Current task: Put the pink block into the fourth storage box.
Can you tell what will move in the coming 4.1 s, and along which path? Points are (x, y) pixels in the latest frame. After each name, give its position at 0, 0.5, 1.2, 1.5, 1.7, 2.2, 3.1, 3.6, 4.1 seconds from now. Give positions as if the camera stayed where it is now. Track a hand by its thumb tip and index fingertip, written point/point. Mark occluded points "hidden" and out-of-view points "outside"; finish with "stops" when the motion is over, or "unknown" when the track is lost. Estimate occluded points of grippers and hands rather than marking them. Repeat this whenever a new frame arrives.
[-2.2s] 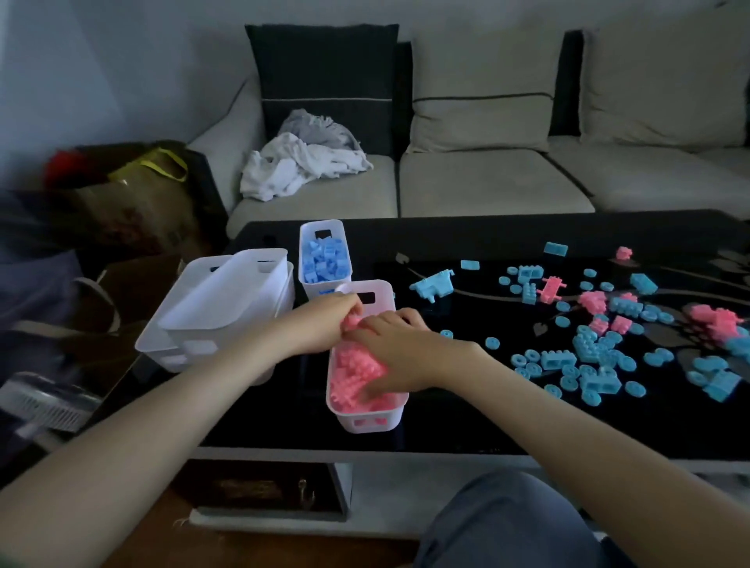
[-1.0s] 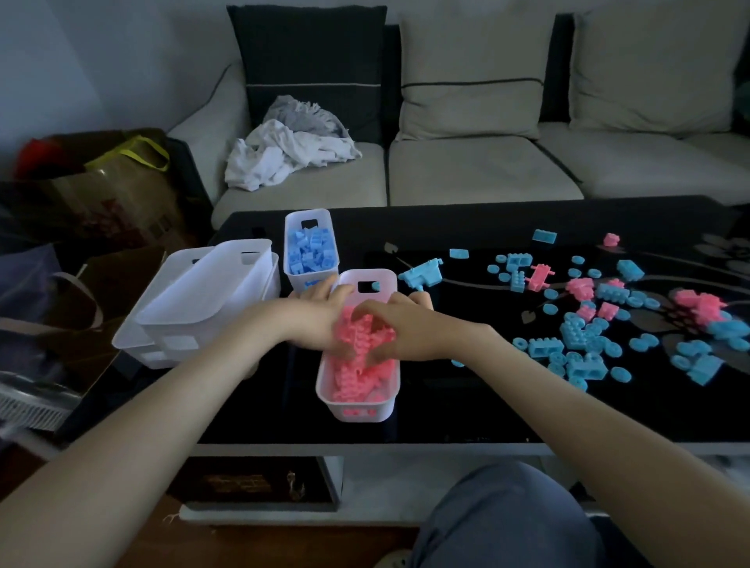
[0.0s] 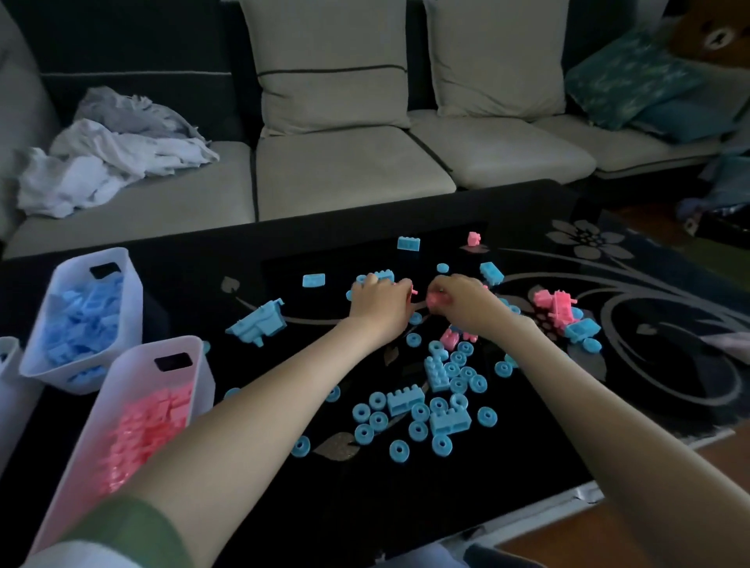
pink block with axles: (412, 292) (380, 282) hidden hidden hidden hidden hidden hidden hidden
chunky pink block: (435, 301) (391, 299) outside hidden hidden hidden hidden hidden hidden
bunch of pink blocks: (555, 306) (555, 306) (555, 306) (555, 306) (555, 306) (555, 306) (549, 297) (542, 308) (520, 266)
bunch of small pink blocks: (457, 336) (457, 336) (457, 336) (457, 336) (457, 336) (457, 336) (464, 294) hidden hidden
left hand: (408, 297)/(403, 294) (397, 288)/(384, 280) (114, 457)/(121, 371) (112, 427)/(144, 378) (106, 420)/(120, 362) (255, 354)/(288, 314) (468, 296)/(458, 291) (493, 289)/(488, 289) (459, 249)/(450, 260)
right hand: (432, 297)/(429, 293) (384, 274)/(377, 283) (102, 519)/(64, 431) (124, 536)/(58, 466) (117, 543)/(84, 519) (346, 355)/(308, 356) (545, 289)/(554, 284) (525, 295)/(531, 295) (519, 240)/(520, 242)

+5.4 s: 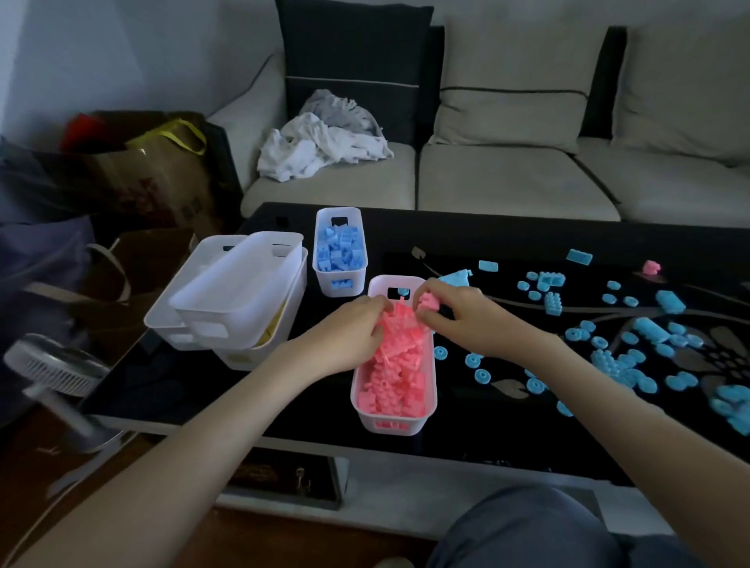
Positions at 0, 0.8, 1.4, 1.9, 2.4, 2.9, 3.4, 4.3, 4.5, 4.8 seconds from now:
white storage box of pink blocks: (395, 357) (395, 357) (395, 357) (395, 357) (395, 357) (395, 357) (407, 352) (332, 351) (318, 351) (318, 351)
white storage box for light blue blocks: (239, 287) (239, 287) (239, 287) (239, 287) (239, 287) (239, 287) (239, 287) (252, 245) (298, 242) (385, 225)
small pink block: (650, 268) (650, 268) (650, 268) (650, 268) (641, 270) (524, 270) hidden hidden hidden hidden
left hand: (385, 318)/(395, 308) (407, 327)/(409, 312) (405, 299)/(417, 279) (563, 268)/(564, 258) (595, 291)/(584, 272) (484, 252)/(495, 254) (346, 302)/(368, 281) (269, 260)/(265, 247) (307, 259)/(306, 246) (397, 240)/(393, 231)
right hand: (415, 310)/(415, 313) (411, 334)/(405, 290) (430, 307)/(417, 308) (591, 264)/(576, 258) (642, 271)/(637, 262) (518, 267)/(519, 264) (401, 354)/(423, 307) (365, 354)/(358, 351) (359, 336)/(361, 324) (437, 262)/(430, 262)

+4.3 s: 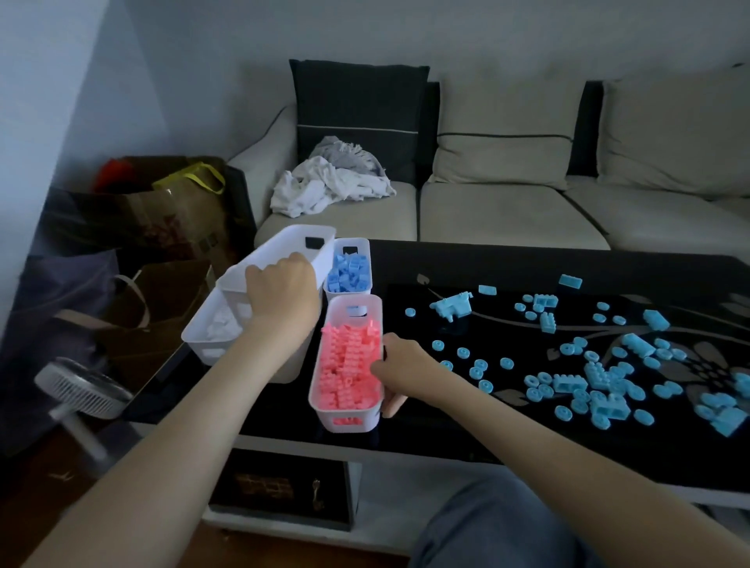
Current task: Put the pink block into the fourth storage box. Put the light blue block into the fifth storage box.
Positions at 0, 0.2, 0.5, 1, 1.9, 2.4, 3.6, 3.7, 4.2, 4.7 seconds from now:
white storage box for light blue blocks: (279, 269) (319, 266) (395, 251) (450, 261) (442, 274) (439, 271) (485, 302) stops
large light blue block with axles: (452, 306) (452, 306) (453, 305) (453, 304) (462, 254) (502, 302) stops
flat light blue block: (487, 289) (487, 289) (487, 289) hidden hidden (504, 299) hidden hidden hidden hidden
handful of light blue wheels: hidden hidden hidden hidden hidden (464, 367) (464, 367) (464, 367) (468, 370) (481, 281)
left hand: (297, 280)/(294, 269) (330, 279)/(329, 268) (406, 262)/(402, 256) (427, 258)/(432, 258) (414, 271)/(418, 276) (414, 277)/(418, 282) (459, 341)/(416, 315) (472, 348)/(428, 319) (457, 347)/(459, 339) (486, 277)/(485, 274)
right hand: (379, 363)/(372, 362) (373, 347)/(374, 338) (441, 281)/(435, 282) (464, 315)/(461, 288) (482, 255)/(478, 238) (508, 300)/(503, 294) (544, 354)/(565, 326) (548, 348)/(565, 327) (559, 336)/(568, 336) (531, 268)/(533, 266)

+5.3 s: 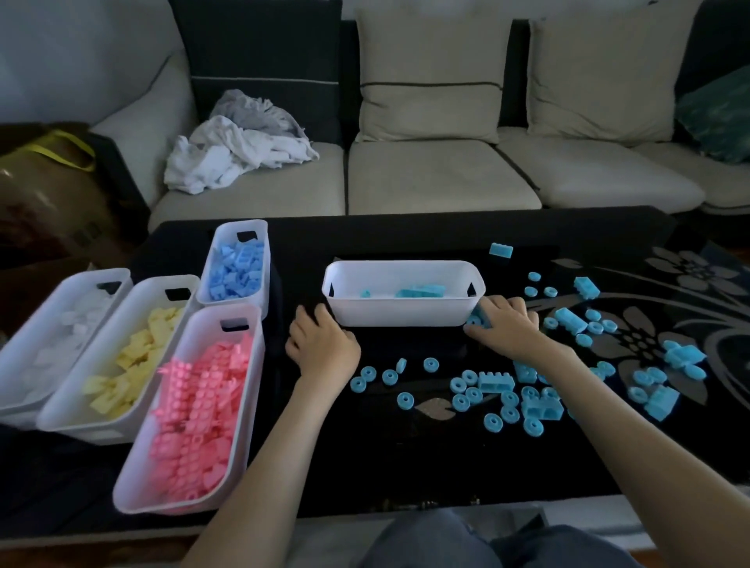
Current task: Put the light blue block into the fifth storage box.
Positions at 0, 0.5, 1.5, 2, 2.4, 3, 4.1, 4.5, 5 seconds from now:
light blue rectangular brick: (500, 251) (500, 251) (500, 251) (500, 251) (500, 251) (500, 251) (500, 251) (500, 249) (488, 238)
handful of light blue bricks and wheels: (510, 391) (510, 391) (510, 391) (455, 371) (446, 363) (436, 352) (423, 287) hidden hidden
left hand: (341, 330)/(316, 303) (333, 324)/(328, 313) (424, 394)/(406, 344) (415, 377)/(405, 359) (415, 360)/(399, 348) (419, 361)/(397, 358) (383, 269)/(379, 272) (445, 243)/(446, 237) (445, 247)/(442, 239)
right hand: (465, 324)/(472, 304) (491, 299)/(494, 292) (448, 420)/(442, 354) (434, 368)/(443, 347) (432, 355)/(440, 332) (433, 350)/(437, 336) (434, 222)/(419, 253) (500, 257)/(502, 231) (496, 237)/(494, 230)

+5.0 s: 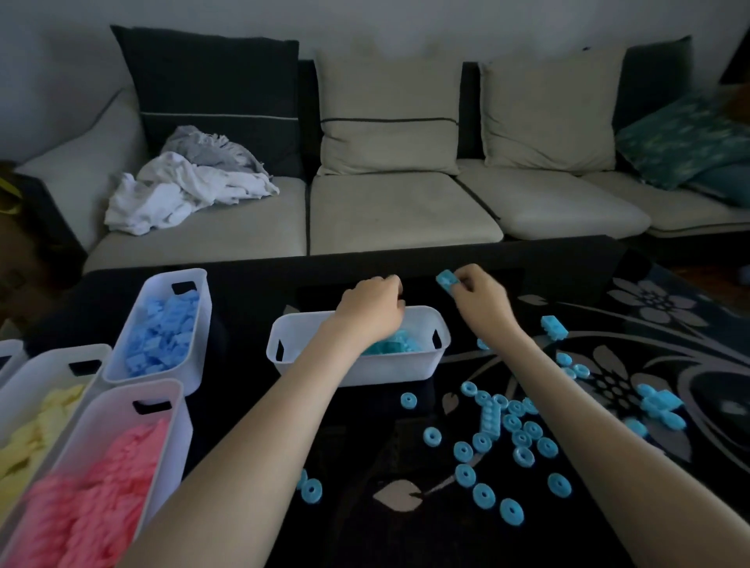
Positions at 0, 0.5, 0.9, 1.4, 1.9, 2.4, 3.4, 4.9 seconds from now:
long light blue brick: (541, 367) (541, 367) (541, 367) (541, 367) (536, 361) (530, 355) hidden hidden
left hand: (401, 295)/(399, 285) (433, 324)/(434, 284) (400, 313)/(410, 289) (538, 403)/(508, 366) (503, 377)/(491, 373) (501, 369)/(480, 367) (363, 304)/(351, 307) (311, 354)/(321, 354)
right hand: (455, 280)/(453, 272) (437, 320)/(453, 334) (453, 299)/(449, 282) (536, 326)/(536, 315) (517, 360)/(513, 340) (518, 345)/(529, 346) (375, 325)/(381, 305) (349, 402)/(343, 397)

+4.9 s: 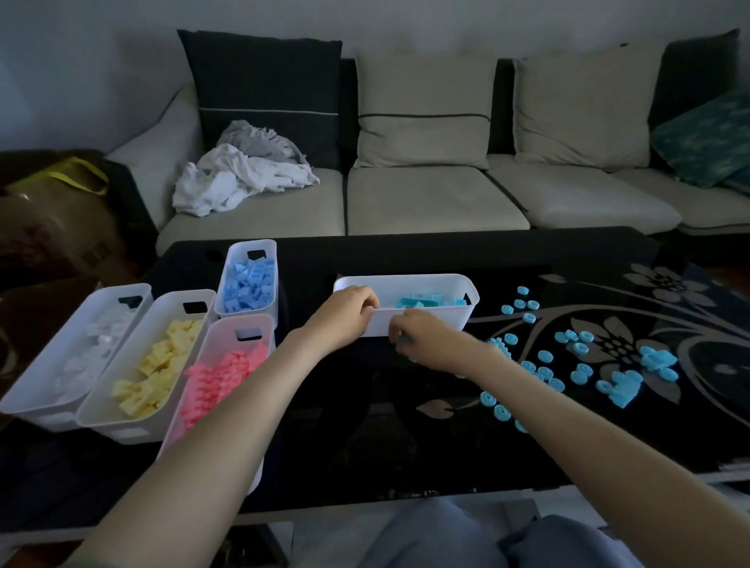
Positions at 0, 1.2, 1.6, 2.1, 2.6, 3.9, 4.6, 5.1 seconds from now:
white storage box for light blue blocks: (405, 305) (405, 305) (405, 305) (405, 305) (405, 305) (396, 308) (388, 321) (384, 322)
handful of light blue wheels: (506, 351) (496, 340) (495, 341) (493, 342) (486, 338) (423, 301) hidden hidden
left hand: (368, 303)/(375, 304) (470, 353)/(462, 351) (477, 354)/(473, 346) (464, 350)/(461, 332) (466, 344)/(446, 337) (385, 288)/(384, 294) (389, 310)/(413, 306) (362, 304)/(365, 303)
right hand: (397, 341)/(392, 338) (484, 340)/(491, 331) (485, 330)/(492, 332) (480, 335)/(489, 336) (474, 333)/(483, 342) (416, 270)/(414, 274) (440, 352)/(429, 344) (430, 289)/(424, 279)

